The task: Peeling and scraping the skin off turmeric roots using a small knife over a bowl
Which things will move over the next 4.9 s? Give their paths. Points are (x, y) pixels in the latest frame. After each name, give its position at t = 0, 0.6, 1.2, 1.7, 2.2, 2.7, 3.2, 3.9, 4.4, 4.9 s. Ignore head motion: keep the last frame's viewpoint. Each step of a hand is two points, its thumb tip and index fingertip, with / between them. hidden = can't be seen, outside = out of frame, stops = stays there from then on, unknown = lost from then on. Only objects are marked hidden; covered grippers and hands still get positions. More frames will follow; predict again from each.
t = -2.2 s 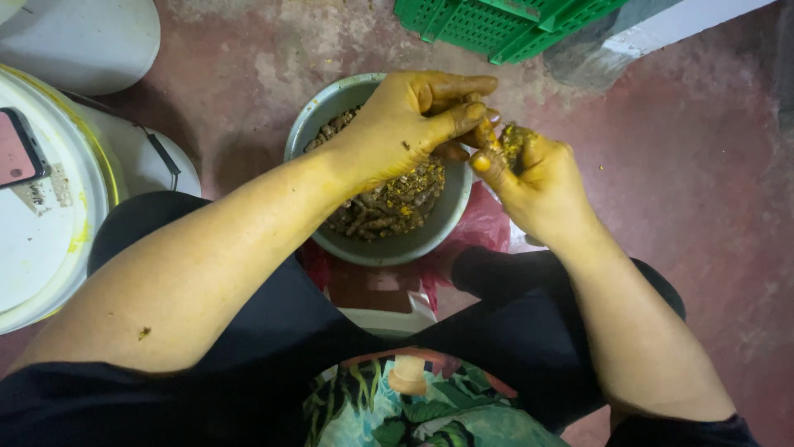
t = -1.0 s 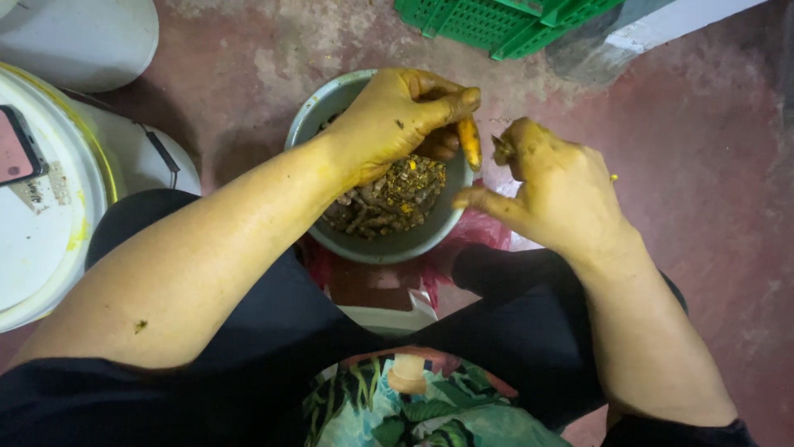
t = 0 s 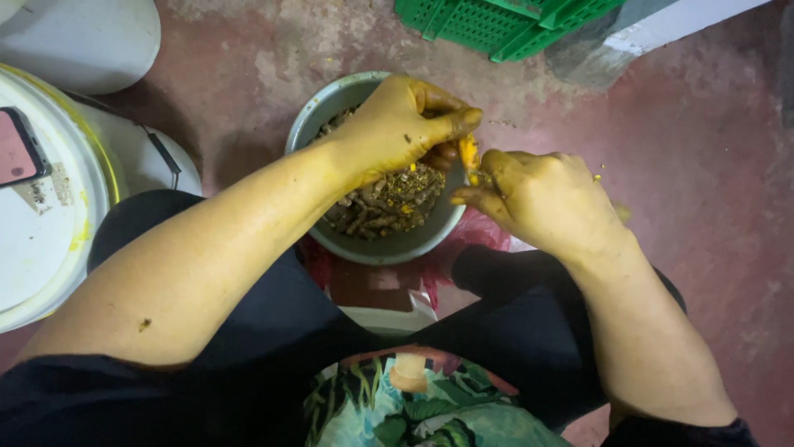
small kitchen knife: (486, 180) (497, 172) (491, 162) (501, 169) (495, 167) (494, 150) (533, 223) (514, 192) (479, 137) (492, 113)
peeled orange turmeric root: (468, 151) (479, 168) (474, 156) (479, 159) (478, 159) (475, 140) (475, 148) (471, 270) (436, 227) (459, 207)
left hand: (485, 115)/(482, 144) (494, 127)/(481, 147) (491, 109)/(483, 126) (486, 115)/(484, 126) (491, 114)/(484, 132) (481, 89)/(465, 115) (489, 99)/(484, 119) (503, 243)/(498, 244) (466, 201)/(459, 204) (484, 171)/(471, 178)
right hand: (461, 198)/(505, 187) (460, 207)/(503, 177) (464, 198)/(505, 165) (465, 202)/(518, 182) (456, 203)/(509, 177) (468, 181)/(503, 151) (512, 147)/(499, 170) (499, 142)/(516, 75) (515, 153)/(528, 154) (473, 142)/(457, 127)

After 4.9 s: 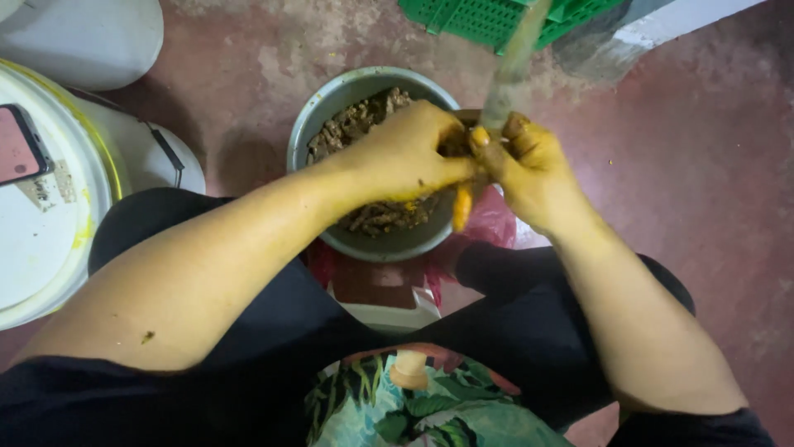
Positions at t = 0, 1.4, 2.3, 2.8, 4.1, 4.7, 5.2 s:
small kitchen knife: (498, 109) (499, 143) (500, 152) (484, 171) (503, 184) (512, 182) (504, 118)
peeled orange turmeric root: (463, 205) (477, 146) (472, 151) (461, 136) hidden hidden hidden
knobbly brown turmeric root: hidden hidden hidden hidden hidden (382, 150) (452, 130)
left hand: (489, 169)/(476, 176) (485, 97)/(466, 123) (487, 99)/(454, 133) (483, 89)/(469, 140) (380, 189)/(380, 174) (378, 183)/(384, 142) (455, 105)/(427, 120)
right hand: (478, 139)/(462, 123) (478, 174)/(510, 150) (461, 187)/(512, 161) (454, 173)/(513, 185) (499, 204)/(520, 205) (509, 205)/(528, 193) (510, 138)/(513, 121)

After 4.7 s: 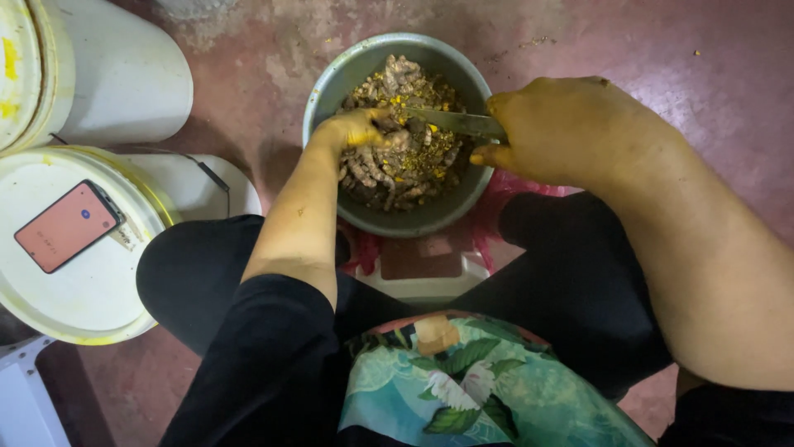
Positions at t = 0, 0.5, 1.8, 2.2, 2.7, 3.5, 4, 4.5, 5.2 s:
small kitchen knife: (481, 127) (440, 62) (374, 115) (385, 107) (398, 99) (394, 94) (398, 97) (392, 114) (384, 138)
knobbly brown turmeric root: (390, 119) (402, 90) (386, 105) (414, 177) (361, 120) (361, 103) (361, 102) (367, 101) (365, 97)
left hand: (390, 154)/(393, 110) (395, 64)/(373, 88) (379, 136)/(398, 111) (411, 159)/(426, 147) (347, 94)/(384, 67) (282, 69)/(383, 44) (278, 72)/(378, 46) (283, 73)/(358, 25) (304, 83)/(324, 6)
right hand: (477, 155)/(508, 133) (448, 84)/(457, 61) (394, 140)/(390, 73) (415, 125)/(420, 105) (421, 132)/(409, 81) (405, 124)/(409, 76) (407, 128)/(414, 113) (412, 128)/(422, 106) (404, 171)/(417, 159)

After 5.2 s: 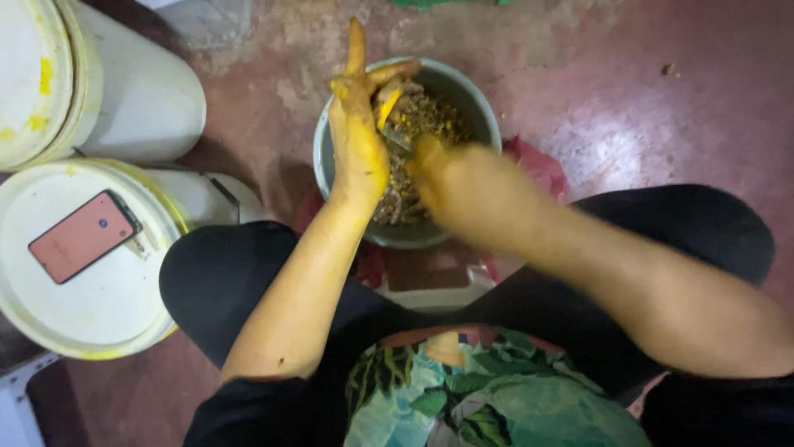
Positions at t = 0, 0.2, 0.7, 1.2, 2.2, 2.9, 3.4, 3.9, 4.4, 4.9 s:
small kitchen knife: (402, 145) (402, 143) (419, 115) hidden hidden hidden hidden hidden (511, 96) outside
knobbly brown turmeric root: (390, 104) (390, 105) (370, 117) (371, 122) (379, 126) (387, 123) (381, 127) (448, 24) (585, 6) (585, 6)
left hand: (338, 88)/(351, 25) (335, 85)/(370, 28) (293, 62)/(399, 56) (282, 79)/(399, 70) (293, 81)/(408, 73) (297, 77)/(417, 77) (291, 78)/(408, 80) (329, 68)/(408, 90) (400, 114)/(408, 85) (429, 212)/(477, 141)
right hand: (422, 176)/(433, 166) (419, 172)/(431, 165) (430, 144)/(441, 132) (442, 147)/(446, 120) (443, 156)/(442, 110) (429, 172)/(433, 160) (420, 153)/(428, 116) (447, 128)/(444, 92) (510, 109)/(525, 103) (670, 9)/(678, 7)

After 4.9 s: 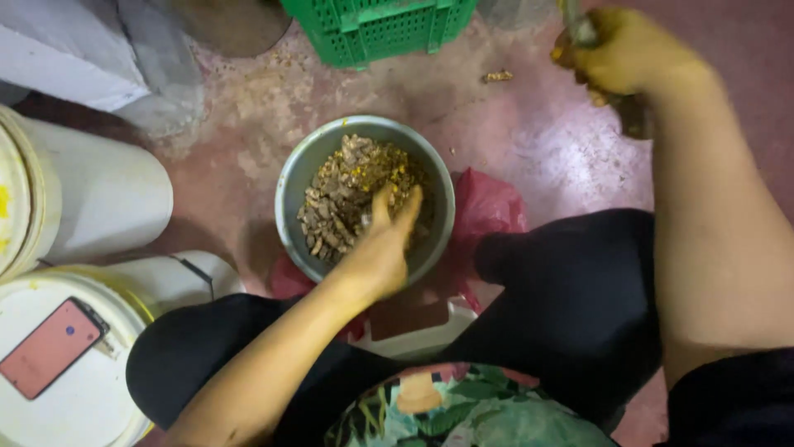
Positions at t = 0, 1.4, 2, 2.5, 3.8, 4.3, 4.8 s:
small kitchen knife: (589, 37) (506, 70) (435, 88) (372, 137) (347, 151) (356, 177) (354, 191)
knobbly brown turmeric root: (498, 77) (475, 93) (367, 154) (273, 201) (315, 206) (314, 200) (320, 188)
left hand: (387, 264)/(419, 190) (430, 307)/(409, 282) (393, 188)/(343, 109) (318, 170)/(329, 143) (323, 160)/(340, 146) (330, 158)/(344, 146) (326, 152)/(343, 139)
right hand: (558, 54)/(565, 50) (503, 85)/(488, 50) (431, 107)/(448, 116) (394, 157)/(396, 154) (347, 237)/(373, 154) (355, 235)/(381, 165) (346, 245)/(384, 184)

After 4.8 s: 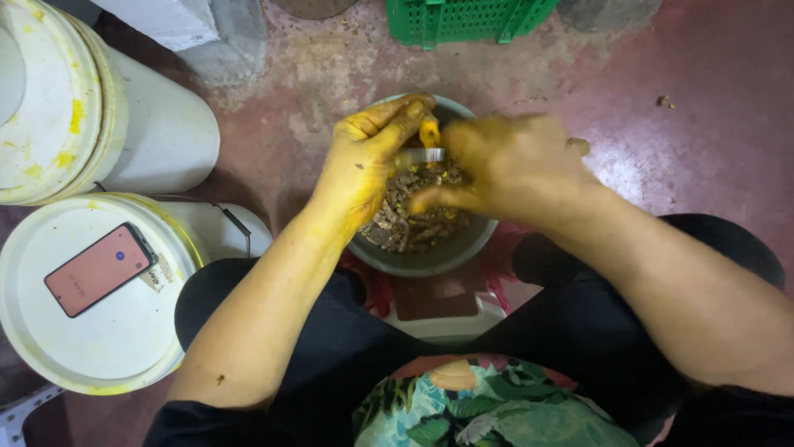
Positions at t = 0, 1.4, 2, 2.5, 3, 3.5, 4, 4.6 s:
small kitchen knife: (434, 155) (441, 147) (442, 144) (447, 151) (444, 156) (451, 138) (437, 144) (436, 174)
knobbly brown turmeric root: (429, 137) (426, 129) (443, 151) (444, 156) (430, 135) (416, 137) (431, 159) (430, 144)
left hand: (419, 110)/(433, 102) (411, 104)/(424, 99) (429, 118)/(439, 115) (435, 122)/(445, 130) (422, 109)/(433, 122) (399, 100)/(420, 91) (433, 120)/(446, 109) (423, 111)/(435, 102)
right hand: (416, 209)/(465, 154) (426, 179)/(468, 140) (435, 197)/(465, 134) (440, 182)/(481, 149) (433, 188)/(466, 145) (437, 192)/(474, 131) (419, 202)/(455, 126) (437, 187)/(468, 159)

